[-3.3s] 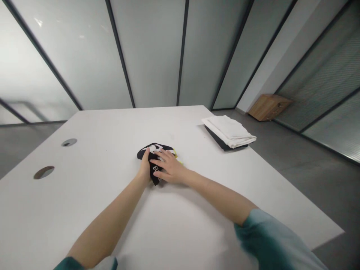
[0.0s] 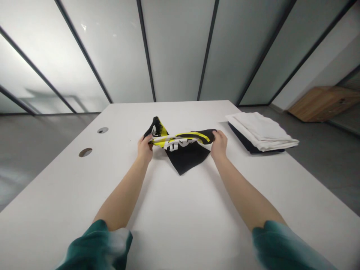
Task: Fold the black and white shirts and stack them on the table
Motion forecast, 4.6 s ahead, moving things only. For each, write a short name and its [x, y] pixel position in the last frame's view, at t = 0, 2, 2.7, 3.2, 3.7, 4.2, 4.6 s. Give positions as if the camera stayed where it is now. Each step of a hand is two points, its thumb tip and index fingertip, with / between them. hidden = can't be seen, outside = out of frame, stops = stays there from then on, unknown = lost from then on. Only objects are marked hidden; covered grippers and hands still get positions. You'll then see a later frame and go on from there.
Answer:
black shirt with white and yellow print: [183, 147] [155, 148] [163, 155] [165, 146] [158, 143] [106, 147] [107, 149]
left hand: [151, 134]/[149, 135] [106, 139]/[101, 134] [153, 139]/[155, 141] [121, 136]/[114, 132] [162, 149]/[161, 142] [126, 143]/[117, 141] [130, 150]/[120, 144]
right hand: [214, 131]/[209, 133] [189, 152]/[188, 151] [181, 160]/[177, 157] [205, 140]/[206, 134] [204, 142]/[201, 140] [208, 140]/[206, 139] [249, 131]/[250, 126]

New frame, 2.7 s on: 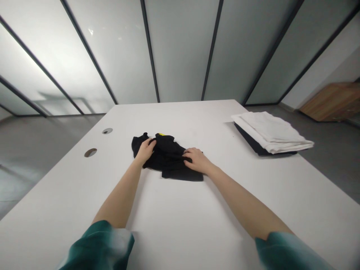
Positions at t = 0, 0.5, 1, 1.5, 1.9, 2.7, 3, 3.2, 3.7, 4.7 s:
black shirt with white and yellow print: [166, 156] [168, 147] [161, 144] [110, 147] [111, 150] stops
white shirt: [270, 128] [270, 128] [270, 128] [270, 128] [268, 126] [241, 118] [177, 140] [177, 139] [174, 140] [179, 155]
left hand: [156, 140]/[157, 142] [124, 137]/[118, 133] [164, 150]/[164, 143] [130, 143]/[121, 142] [133, 151]/[123, 144] [181, 153]/[179, 144] [173, 143]/[164, 136] [174, 146]/[166, 135] [183, 158]/[179, 142] [168, 141]/[169, 141]
right hand: [184, 162]/[181, 158] [209, 141]/[210, 135] [208, 143]/[205, 141] [213, 141]/[210, 140] [256, 131]/[258, 127] [241, 124]/[238, 128] [192, 153]/[189, 154] [194, 149]/[191, 145] [186, 164]/[179, 159] [187, 159]/[182, 150]

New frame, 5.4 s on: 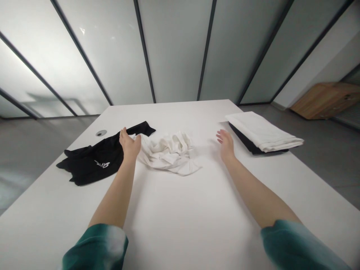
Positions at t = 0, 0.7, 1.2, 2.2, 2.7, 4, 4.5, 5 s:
white shirt: [166, 153] [157, 143] [123, 141] [103, 142] [110, 149] stops
white shirt: [263, 132] [263, 132] [263, 132] [263, 132] [263, 132] [186, 130] [166, 150] [179, 147]
left hand: [140, 134]/[132, 126] [131, 116]/[132, 120] [116, 107]/[108, 97] [55, 105]/[45, 91] [171, 155]/[171, 151] [171, 144]/[172, 138] [169, 143]/[168, 138] [154, 139]/[151, 135]
right hand: [222, 130]/[220, 129] [211, 137]/[208, 142] [210, 138]/[207, 142] [207, 140]/[206, 146] [208, 141]/[207, 144] [206, 126]/[202, 131] [167, 156]/[169, 147] unknown

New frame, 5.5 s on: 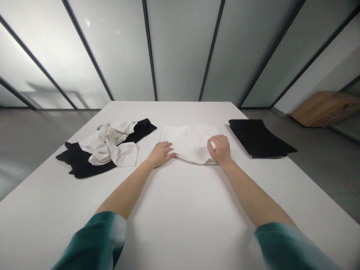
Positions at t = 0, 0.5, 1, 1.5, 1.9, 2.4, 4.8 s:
white shirt: [191, 143] [191, 142] [195, 142] [193, 143] [187, 147] [189, 149] [124, 151]
left hand: [174, 155]/[174, 151] [170, 147]/[172, 145] [175, 157]/[174, 150] [173, 151]/[174, 153] [142, 136]/[142, 132] [179, 158]/[180, 157] [130, 138]/[123, 132]
right hand: [207, 143]/[206, 144] [191, 150]/[191, 155] [218, 136]/[219, 135] [196, 152]/[197, 151] [244, 131]/[237, 128] [219, 138]/[217, 137] [209, 146]/[206, 150]

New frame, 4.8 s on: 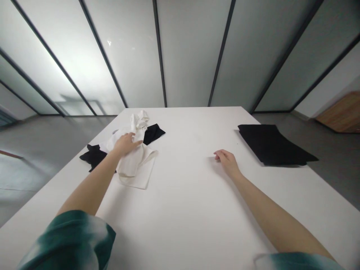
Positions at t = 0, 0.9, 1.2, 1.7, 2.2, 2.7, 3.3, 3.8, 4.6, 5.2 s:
white shirt: [135, 154] [112, 144] [105, 156] stops
black shirt with pink print: [274, 145] [274, 145] [274, 145] [272, 142] [241, 101] [180, 145] [186, 146] [189, 147] [188, 150] [188, 155]
left hand: [141, 142]/[135, 137] [53, 135]/[50, 132] [165, 147]/[165, 147] [180, 158]/[180, 156] [183, 154]/[183, 147] [180, 149]/[179, 142] [161, 145]/[157, 137] [176, 149]/[176, 146] [181, 152]/[177, 155] [199, 147]/[196, 132]
right hand: [216, 152]/[214, 156] [214, 154]/[211, 157] [219, 151]/[216, 153] [259, 150]/[262, 145] [263, 113]/[257, 105] [182, 162]/[184, 146] [230, 143]/[232, 138] [210, 150]/[206, 147] [203, 154]/[204, 145] [208, 153]/[203, 154]

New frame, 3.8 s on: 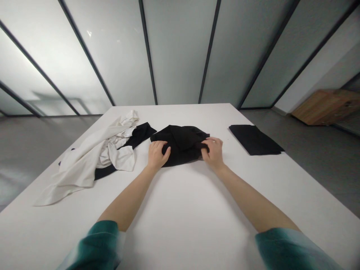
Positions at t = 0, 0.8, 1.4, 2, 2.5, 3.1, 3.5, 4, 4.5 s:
black shirt with pink print: [181, 145] [180, 147] [179, 153] [176, 144] [166, 146] [176, 151] [150, 140] [124, 128] [102, 134]
left hand: [168, 147]/[167, 144] [174, 150]/[169, 154] [191, 144]/[187, 129] [177, 116]/[176, 112] [138, 119]/[130, 110] [158, 141]/[158, 139] unknown
right hand: [202, 147]/[198, 144] [195, 151]/[196, 142] [200, 150]/[196, 151] [210, 140]/[208, 136] [190, 148]/[189, 148] [200, 144]/[199, 150] stops

